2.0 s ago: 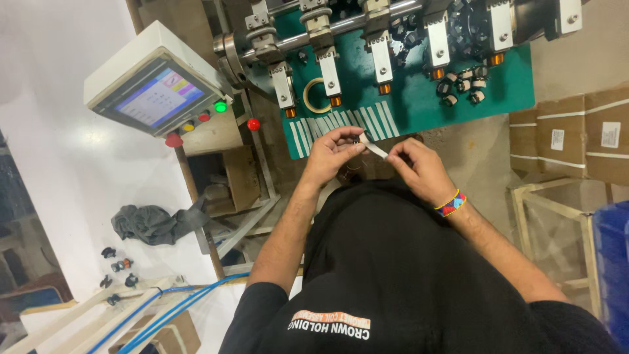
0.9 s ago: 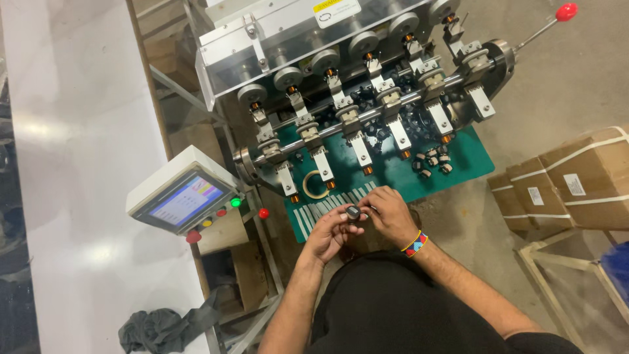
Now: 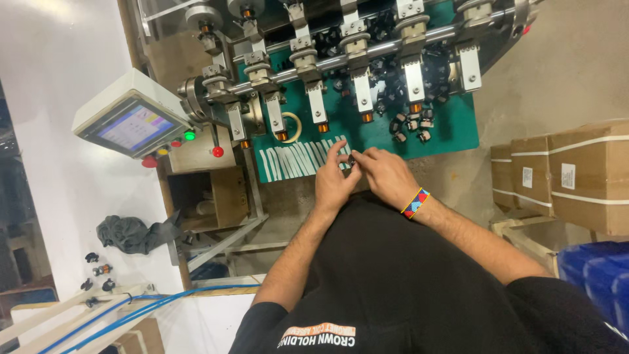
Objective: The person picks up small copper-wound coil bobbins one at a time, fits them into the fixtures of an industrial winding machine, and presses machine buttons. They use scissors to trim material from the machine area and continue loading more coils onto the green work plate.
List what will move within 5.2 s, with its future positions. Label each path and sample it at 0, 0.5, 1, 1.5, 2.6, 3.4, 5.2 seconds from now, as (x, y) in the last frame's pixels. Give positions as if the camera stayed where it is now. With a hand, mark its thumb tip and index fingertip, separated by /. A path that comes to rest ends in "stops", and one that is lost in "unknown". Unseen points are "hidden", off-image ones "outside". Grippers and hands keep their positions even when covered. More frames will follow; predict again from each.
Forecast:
black coil bobbin: (350, 160) (369, 146) (386, 134) stops
left hand: (357, 168)/(343, 145) (402, 101)/(422, 71) (375, 124)/(370, 132) (414, 138)/(413, 131) (229, 235)/(227, 179) (323, 284)/(318, 202) unknown
right hand: (362, 169)/(356, 155) (383, 133)/(380, 125) (425, 145)/(422, 135) (409, 112)/(397, 123) (360, 173)/(363, 186) (360, 171)/(368, 184) (349, 168)/(354, 180)

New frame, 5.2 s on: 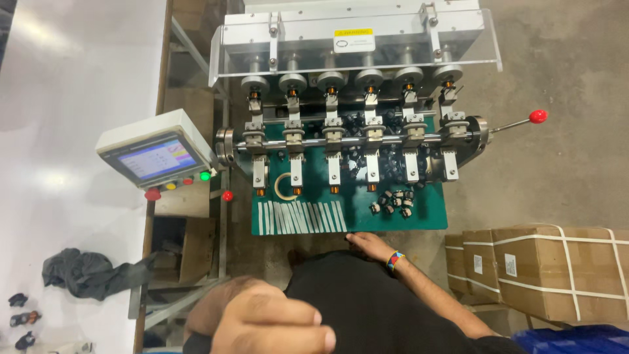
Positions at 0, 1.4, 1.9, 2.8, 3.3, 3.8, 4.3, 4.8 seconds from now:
copper-wound coil bobbin: hidden (346, 217) (349, 223) (313, 242) (316, 222) (338, 233) (342, 234) (328, 234)
white tape strip: (341, 215) (341, 215) (341, 215) (341, 215) (330, 213) (340, 233) (349, 237) (333, 236)
right hand: (346, 233)/(347, 245) (362, 235)/(358, 242) (348, 242)/(349, 250) (336, 207)/(339, 200) (332, 241)/(332, 231) (344, 240)/(346, 227) (354, 231)/(351, 225) (336, 234)/(336, 230)

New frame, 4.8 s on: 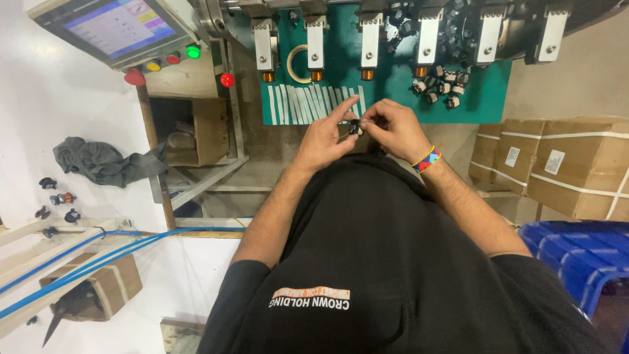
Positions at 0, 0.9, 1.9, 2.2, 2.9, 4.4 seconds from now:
copper-wound coil bobbin: (355, 126) (422, 91) hidden hidden hidden hidden
copper-wound coil bobbin: (421, 71) (421, 71) (407, 91) (357, 142) (364, 117) (351, 113)
white tape strip: (362, 98) (362, 98) (362, 98) (362, 98) (362, 98) (354, 139)
left hand: (352, 140)/(354, 104) (413, 58)/(429, 42) (388, 112)/(387, 101) (353, 154)/(368, 134) (358, 129)/(360, 111) (350, 127)/(359, 100)
right hand: (364, 126)/(365, 120) (414, 99)/(421, 90) (411, 82)/(398, 100) (370, 130)/(367, 154) (380, 120)/(380, 119) (360, 114)/(364, 99)

